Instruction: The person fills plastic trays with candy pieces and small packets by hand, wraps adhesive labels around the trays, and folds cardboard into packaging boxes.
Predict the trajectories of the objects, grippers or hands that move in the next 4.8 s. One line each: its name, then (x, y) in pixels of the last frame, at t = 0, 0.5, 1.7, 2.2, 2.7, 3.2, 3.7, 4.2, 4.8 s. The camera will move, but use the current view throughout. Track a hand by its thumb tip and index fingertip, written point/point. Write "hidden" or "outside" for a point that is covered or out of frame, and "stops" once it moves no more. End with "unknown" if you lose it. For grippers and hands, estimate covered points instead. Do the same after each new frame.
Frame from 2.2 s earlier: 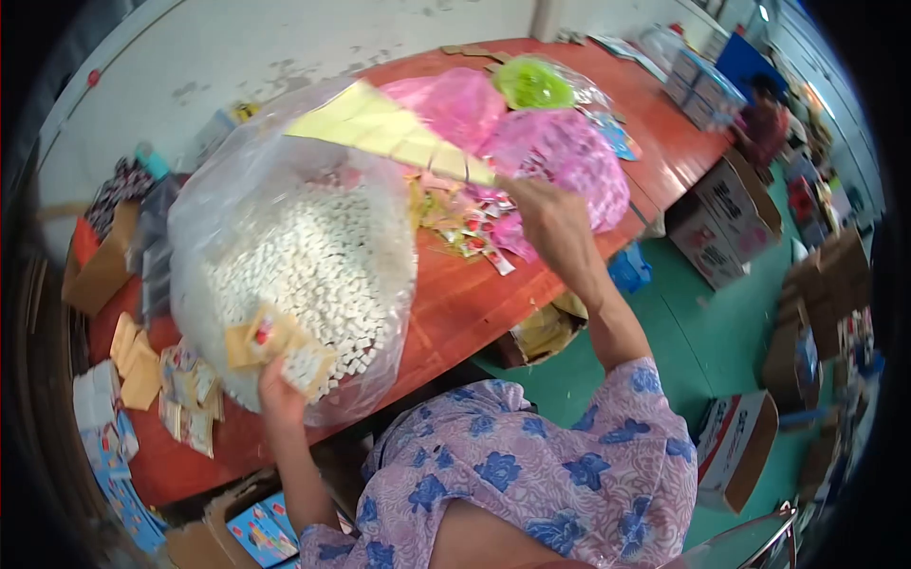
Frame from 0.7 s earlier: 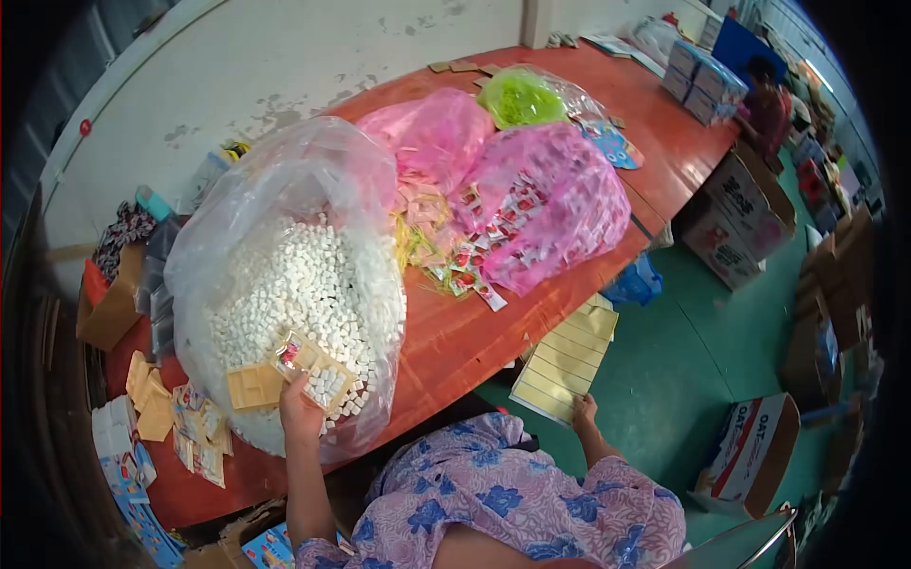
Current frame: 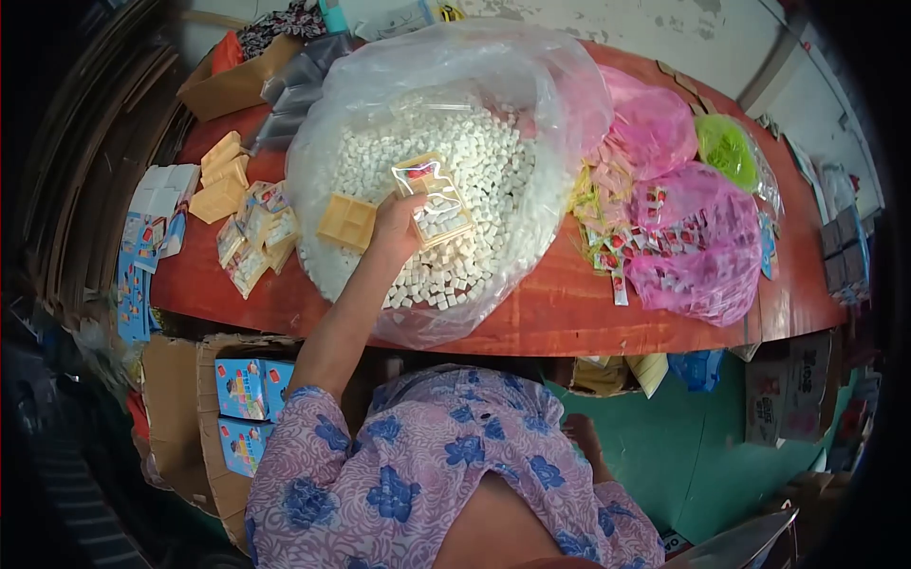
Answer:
orange tray filled with candy and a packet: (433, 201) (496, 179) stops
orange plastic compartment tray: (349, 222) (349, 222) (366, 198) (402, 134) (395, 139) stops
left hand: (430, 195)/(433, 179) (483, 176)/(464, 153) (364, 209)/(374, 185) (415, 145)/(409, 126) (419, 185)/(420, 169) (546, 306)/(554, 293) (569, 310)/(577, 296) stops
right hand: (570, 420)/(567, 421) (576, 411)/(571, 411) (549, 409)/(547, 400) (564, 407)/(562, 401) (595, 298)/(623, 281) (574, 276)/(598, 239) (589, 214)/(599, 194) (647, 144)/(652, 131) (638, 173)/(640, 157)

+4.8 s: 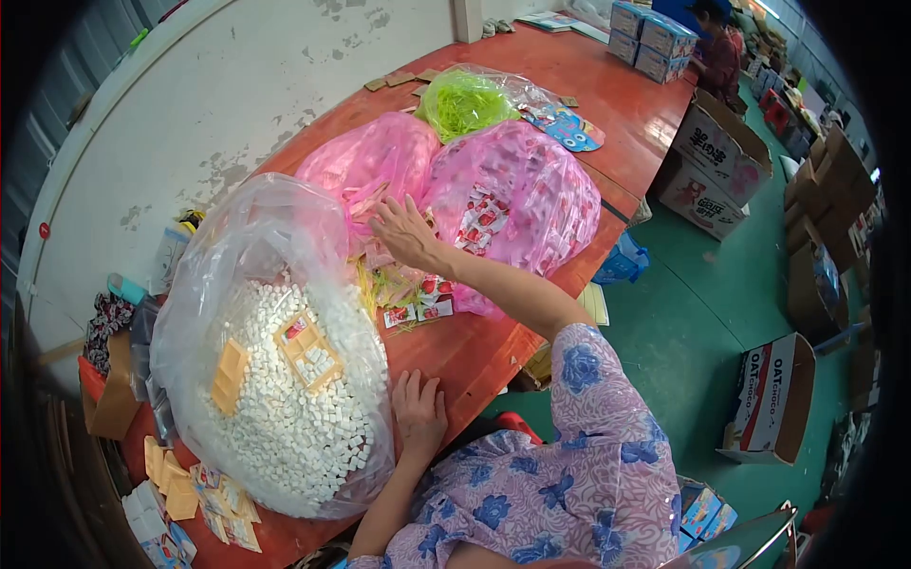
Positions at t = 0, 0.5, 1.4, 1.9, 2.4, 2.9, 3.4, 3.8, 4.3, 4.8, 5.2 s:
orange plastic compartment tray: (229, 376) (229, 376) (229, 376) (229, 376) (229, 376) (229, 376) (229, 376) (229, 379) (250, 430) (252, 438) (257, 439)
left hand: (439, 395)/(434, 381) (438, 396)/(431, 382) (258, 505)/(247, 500) unknown
right hand: (387, 232)/(376, 220) (452, 373)/(443, 357) (452, 369)/(443, 357) (449, 372)/(442, 361) (449, 374)/(441, 363) (448, 374)/(440, 364) (297, 399)/(285, 398) (242, 379)/(239, 377) (273, 450)/(274, 445) (272, 461)/(278, 454) (272, 455)/(275, 454)

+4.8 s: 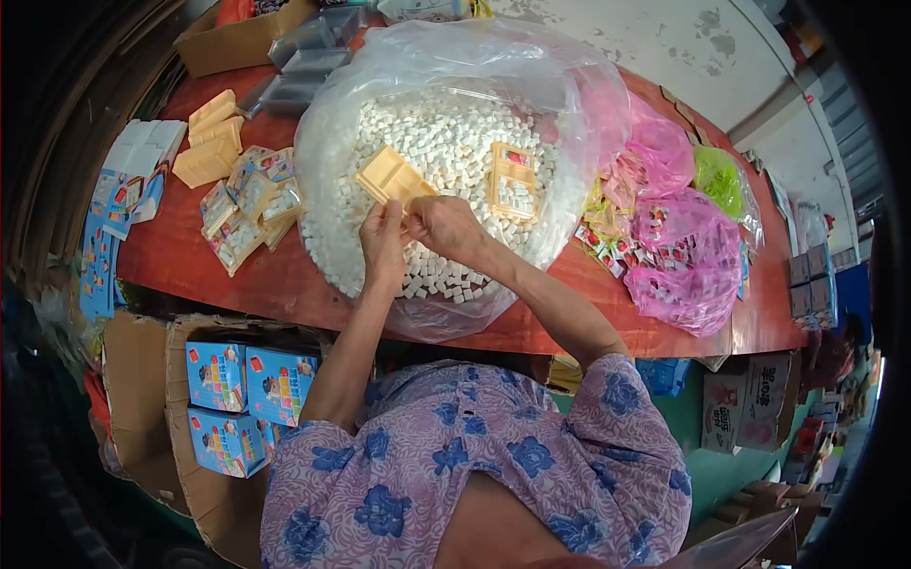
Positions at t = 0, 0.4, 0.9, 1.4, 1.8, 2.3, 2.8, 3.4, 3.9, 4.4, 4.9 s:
orange plastic compartment tray: (397, 182) (398, 188) (407, 201) (421, 209) (416, 213) (410, 224) (373, 155) (382, 211) (406, 204) (398, 183) (382, 186)
empty orange plastic tray: (399, 184) (402, 189) (412, 200) (426, 210) (417, 213) (415, 225) (423, 180) (421, 171) (385, 144) stops
left hand: (397, 201)/(407, 198) (407, 208)/(406, 191) (410, 217)/(409, 199) (407, 219)/(411, 211) (411, 225)/(415, 223) (404, 233)/(409, 235) (382, 181)/(367, 171) (378, 212)/(382, 200) (399, 205)/(396, 201) (404, 190)/(396, 180) (391, 194)/(383, 185)
right hand: (412, 218)/(422, 219) (420, 214)/(417, 215) (423, 219)/(419, 224) (423, 226)/(419, 232) (424, 234)/(421, 239) (425, 241)/(422, 246) (439, 221)/(443, 222) (455, 189)/(446, 167) (445, 174)/(444, 158) (437, 171)/(433, 165) (446, 175)/(442, 164)

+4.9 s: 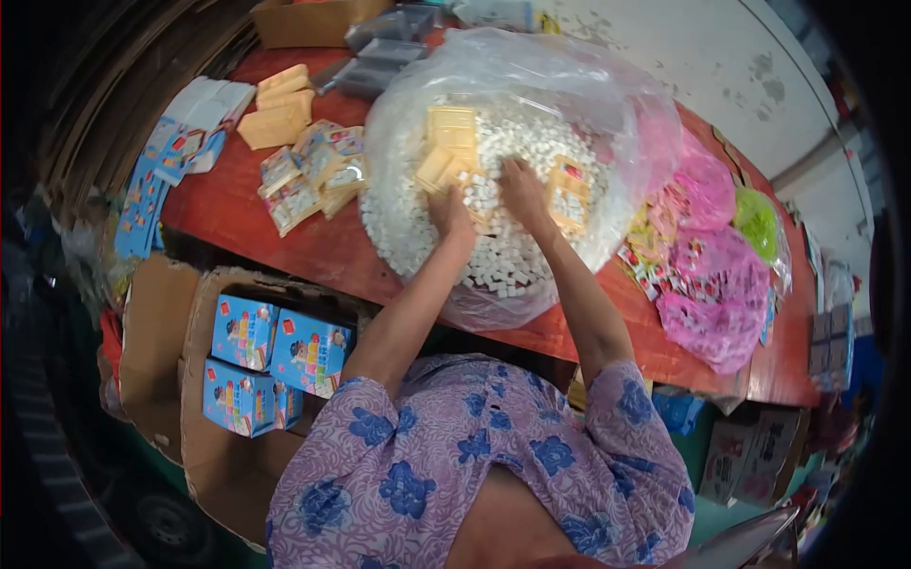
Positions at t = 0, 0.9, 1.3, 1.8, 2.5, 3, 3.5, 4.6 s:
orange plastic compartment tray: (446, 176) (458, 175) (475, 183) (480, 187) (500, 202) (505, 204) (474, 198) (489, 208)
left hand: (454, 185)/(446, 176) (460, 179)/(461, 171) (462, 176)/(471, 173) (466, 178)/(474, 172) (489, 195)/(494, 185) (500, 203)/(500, 193) (464, 194)/(468, 184) (477, 201)/(481, 192)
right hand: (507, 176)/(505, 165) (481, 187)/(486, 166) (581, 230)/(581, 222) (674, 276)/(671, 258) (633, 248)/(634, 241) (520, 213)/(522, 203) (547, 224)/(545, 213) (674, 258)/(674, 258)

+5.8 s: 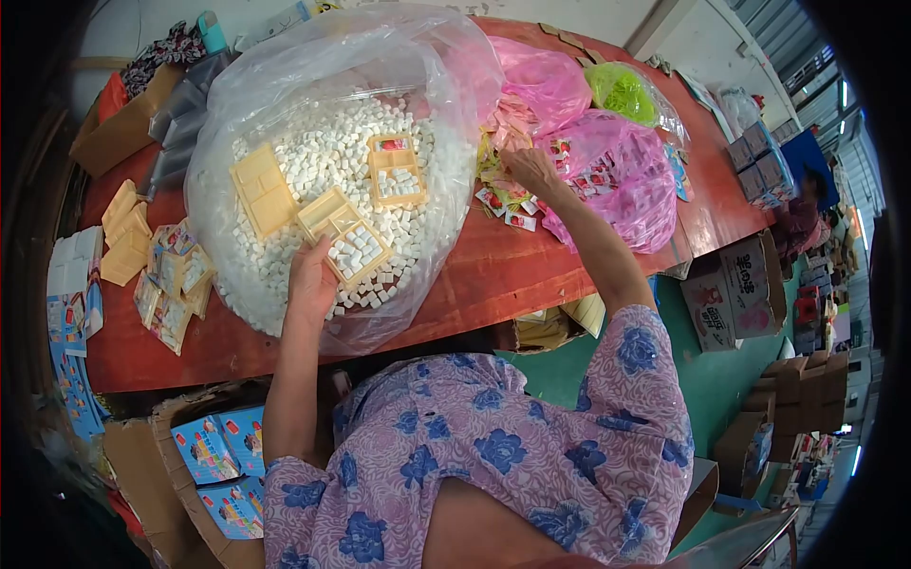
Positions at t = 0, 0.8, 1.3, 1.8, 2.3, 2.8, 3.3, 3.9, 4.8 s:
orange plastic compartment tray: (343, 238) (375, 245) (371, 253) (366, 254) (361, 263) (359, 263) (341, 194) (384, 170) (390, 170)
small red and white packet: hidden (387, 204) (382, 198) (361, 186) (358, 221) (340, 226) (324, 167) (362, 151) (376, 146)
left hand: (327, 235)/(332, 221) (362, 240)/(370, 229) (357, 247)/(366, 231) (351, 246)/(362, 231) (339, 244)/(355, 236) (334, 245)/(349, 239) (319, 187)/(334, 179) (369, 163)/(369, 160) (348, 176)/(340, 177)
right hand: (511, 163)/(512, 162) (374, 197)/(374, 194) (369, 195)/(365, 193) (363, 179)/(362, 179) (374, 218)/(368, 217) (352, 230)/(345, 220) (426, 232)/(419, 224) (449, 238)/(442, 232) (495, 294)/(494, 282)

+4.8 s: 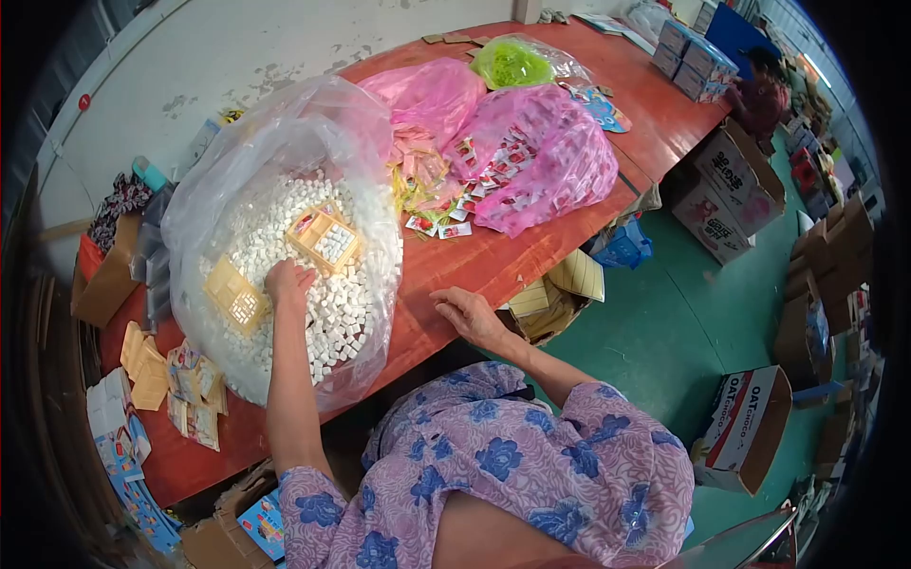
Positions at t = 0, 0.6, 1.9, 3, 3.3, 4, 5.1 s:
flat blue printed cardboard box: (115, 430) (115, 430) (115, 430) (112, 446) (102, 438) (74, 284) (407, 28)
left hand: (290, 257)/(288, 260) (253, 403)/(239, 400) (227, 467)/(219, 468) (127, 475)/(126, 473) (118, 465)/(117, 471) (49, 363)/(51, 368) (280, 41)/(277, 15)
right hand: (440, 308)/(436, 297) (437, 313)/(439, 298) (422, 343)/(412, 331) (388, 340)/(389, 331) (386, 342)/(381, 336) (401, 350)/(400, 342) (463, 402)/(458, 391)

